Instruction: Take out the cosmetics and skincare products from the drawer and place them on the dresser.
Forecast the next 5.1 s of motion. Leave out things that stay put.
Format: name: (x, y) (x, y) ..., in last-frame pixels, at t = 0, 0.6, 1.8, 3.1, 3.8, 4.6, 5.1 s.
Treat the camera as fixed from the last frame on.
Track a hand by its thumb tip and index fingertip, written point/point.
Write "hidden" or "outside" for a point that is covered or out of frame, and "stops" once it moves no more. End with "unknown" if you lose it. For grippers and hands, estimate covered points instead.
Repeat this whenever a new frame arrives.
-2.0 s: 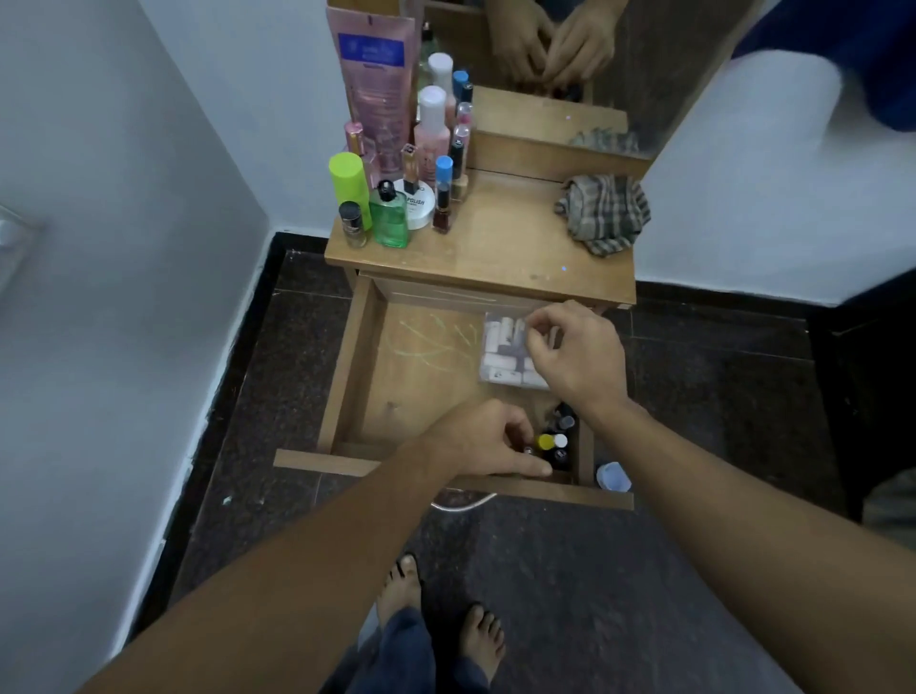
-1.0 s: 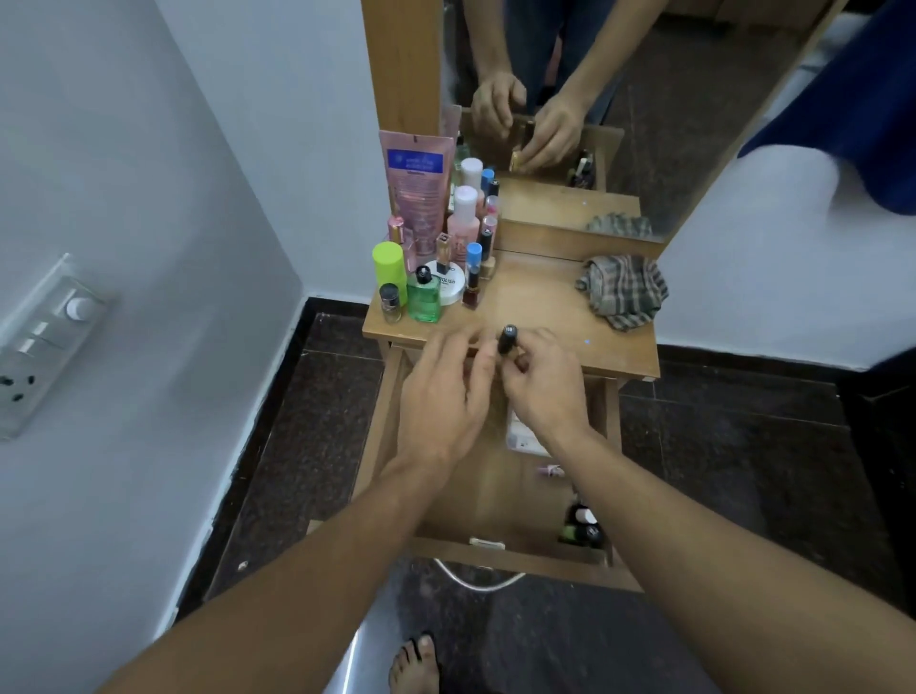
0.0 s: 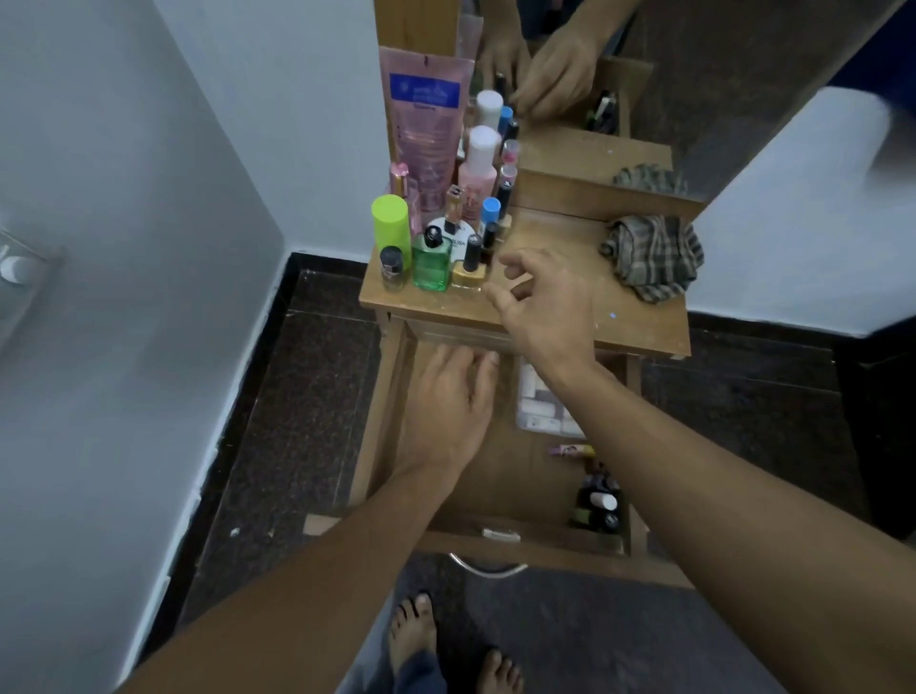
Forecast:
yellow lip balm with pink cap: (572, 451) hidden (471, 272) stops
blue nail polish bottle: hidden hidden hidden (614, 479) (537, 324) (439, 280) (431, 283)
left hand: (488, 354)/(486, 363) (528, 466)/(523, 463) (469, 315)/(453, 298) (579, 494)/(578, 470) (534, 341)/(528, 318) (431, 304)/(424, 286) (449, 309)/(417, 297)
right hand: (486, 280)/(498, 254) (568, 443)/(565, 435) (465, 284)/(477, 286) (624, 484)/(597, 483) (530, 334)/(536, 338) (433, 296)/(445, 307) (517, 353)/(514, 370)

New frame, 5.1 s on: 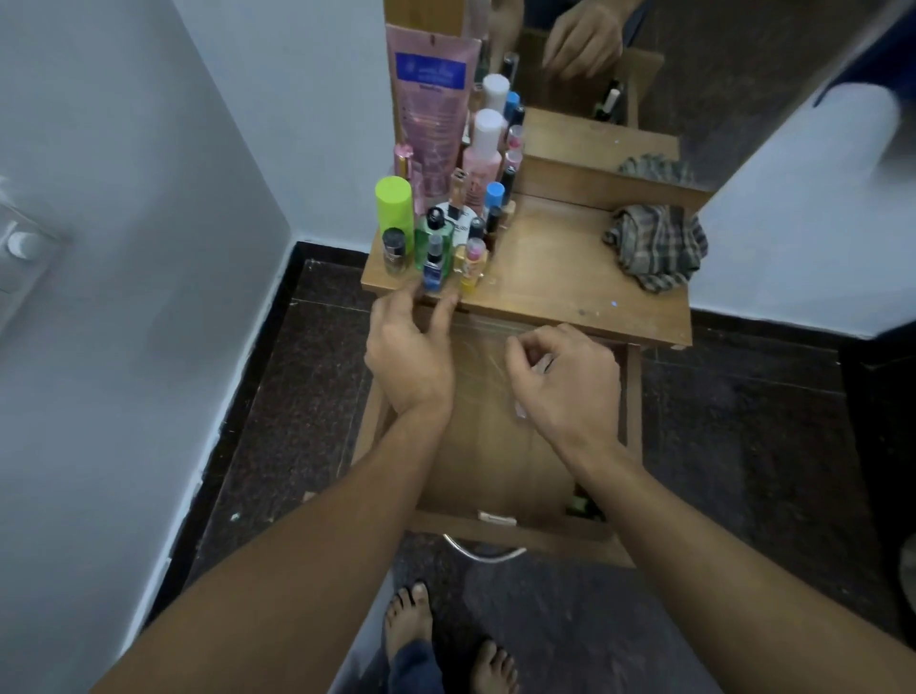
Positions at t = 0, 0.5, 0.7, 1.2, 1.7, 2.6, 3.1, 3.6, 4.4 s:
small dark bottle with wide grey cap: hidden (608, 471) (602, 430) (582, 307) (551, 192) (528, 179) stops
dark nail polish with white cap: (596, 488) (596, 488) (596, 488) (596, 488) (596, 488) (596, 488) (596, 488) (583, 413) (557, 267)
left hand: (451, 292)/(419, 280) (554, 441)/(559, 426) (572, 446)/(567, 425) (570, 329)/(555, 299) (554, 322)/(539, 293) (537, 328)/(536, 306) (557, 478)/(569, 459) (577, 480)/(575, 452) (576, 322)/(528, 274)
right hand: (517, 337)/(514, 354) (599, 451)/(604, 433) (602, 453)/(600, 437) (564, 313)/(569, 294) (537, 193)/(545, 189) (570, 201)/(575, 193) (585, 463)/(597, 460) (596, 464)/(599, 452) (559, 266)/(561, 274)

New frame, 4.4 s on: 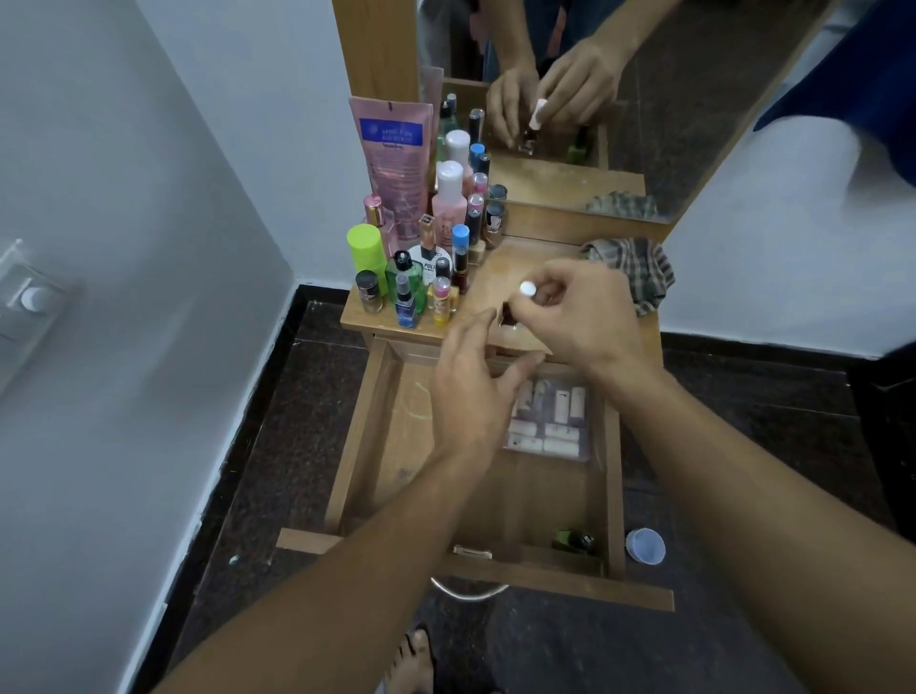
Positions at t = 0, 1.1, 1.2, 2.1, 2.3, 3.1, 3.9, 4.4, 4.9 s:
dark nail polish with white cap: (520, 301) (483, 252) stops
lime green nail polish with black cap: (574, 541) (574, 541) (574, 541) (518, 357) (495, 303) (477, 291) stops
left hand: (540, 352)/(495, 308) (536, 444)/(539, 438) (534, 472)/(539, 461) (530, 378)/(504, 337) (509, 374)/(482, 344) (495, 399)/(481, 379) (516, 407)/(498, 410) (508, 400)/(497, 410) (499, 402)/(502, 406)
right hand: (519, 299)/(521, 308) (564, 492)/(572, 476) (575, 530)/(583, 504) (518, 345)/(521, 345) (489, 285)/(494, 291) (513, 287)/(519, 264) (540, 444)/(540, 445) (546, 437)/(539, 442) (558, 437)/(559, 439)

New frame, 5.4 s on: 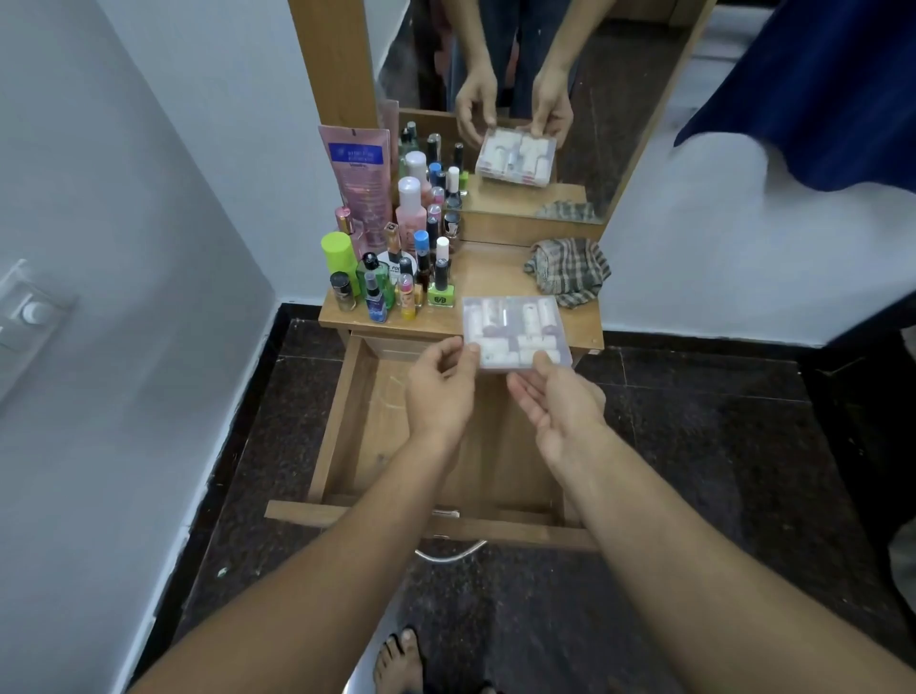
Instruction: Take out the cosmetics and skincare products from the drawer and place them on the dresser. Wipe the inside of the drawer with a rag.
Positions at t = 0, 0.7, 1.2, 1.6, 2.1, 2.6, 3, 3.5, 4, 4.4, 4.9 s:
clear plastic box of artificial nails: (515, 332) (498, 298) (494, 286) stops
checked cloth rag: (568, 269) (568, 269) (568, 269) (568, 269) (561, 261) (575, 284) (546, 418) (491, 373) (513, 376) (515, 438) (479, 430)
left hand: (474, 347)/(467, 343) (465, 320)/(449, 328) (463, 305)/(455, 329) (481, 324)/(473, 339) (532, 373)/(525, 380) (524, 386)/(517, 397) (477, 440)/(468, 450) (474, 478)/(452, 497) (496, 534)/(452, 516) (497, 550)/(452, 528) (415, 450)/(396, 441)
right hand: (530, 359)/(528, 359) (508, 319)/(502, 337) (508, 303)/(502, 321) (562, 307)/(554, 322) (551, 288)/(550, 241) (586, 310)/(582, 285) (568, 423)/(546, 394) (507, 413)/(502, 397) (521, 396)/(512, 373) (523, 459)/(523, 443) (511, 428)/(502, 418)

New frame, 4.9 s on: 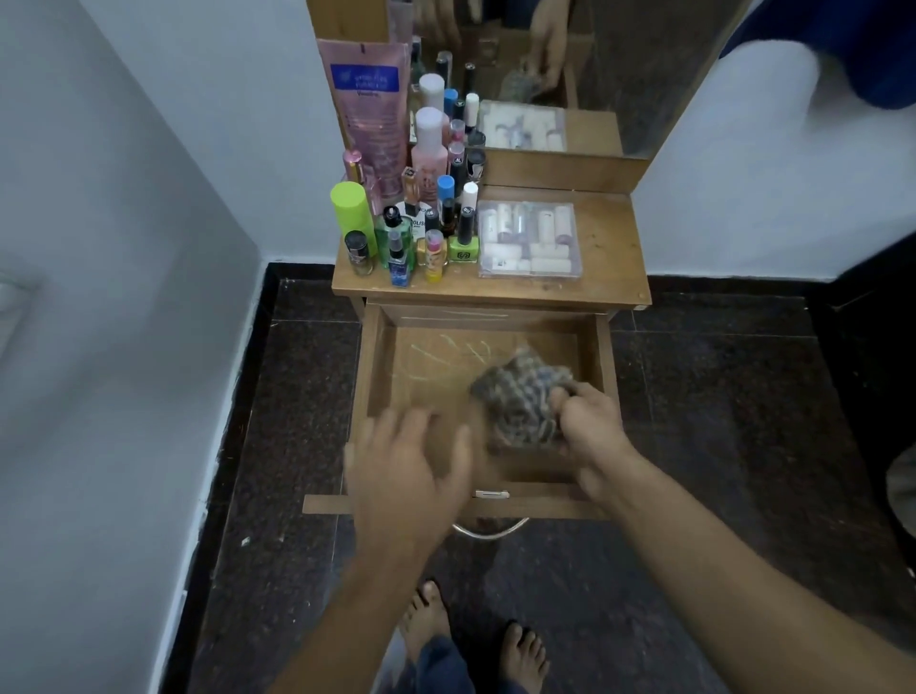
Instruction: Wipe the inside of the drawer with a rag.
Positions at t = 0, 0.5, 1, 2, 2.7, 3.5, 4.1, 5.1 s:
checked cloth rag: (521, 399) (564, 322) (451, 323) (392, 414) (409, 344) (409, 429) (452, 322) (358, 332)
left hand: (465, 431)/(438, 419) (354, 458)/(353, 429) (354, 454)/(354, 415) (354, 460)/(354, 435) (355, 460)/(355, 435) (361, 457)/(355, 434) (356, 471)/(357, 441) (362, 457)/(361, 441)
right hand: (555, 395)/(544, 385) (537, 319)/(564, 323) (433, 330)/(444, 319) (386, 449)/(381, 430) (428, 375)/(403, 326) (432, 456)/(391, 414) (424, 321)/(456, 312) (363, 365)/(350, 320)

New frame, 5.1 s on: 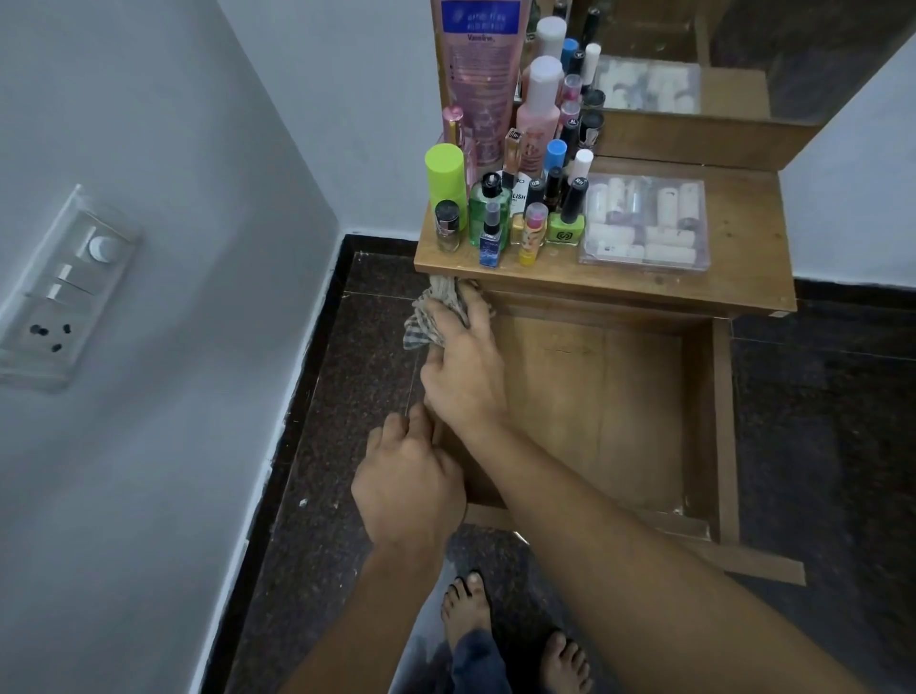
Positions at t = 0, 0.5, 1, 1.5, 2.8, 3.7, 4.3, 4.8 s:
checked cloth rag: (437, 313) (525, 419) (633, 368) (658, 421) (481, 472) (630, 509) (648, 492) (590, 483)
right hand: (438, 350)/(428, 299) (567, 444)/(518, 420) (643, 382)/(644, 364) (682, 428)/(688, 416) (465, 459)/(450, 455) (666, 498)/(623, 517) (668, 486)/(646, 474) (583, 464)/(584, 468)

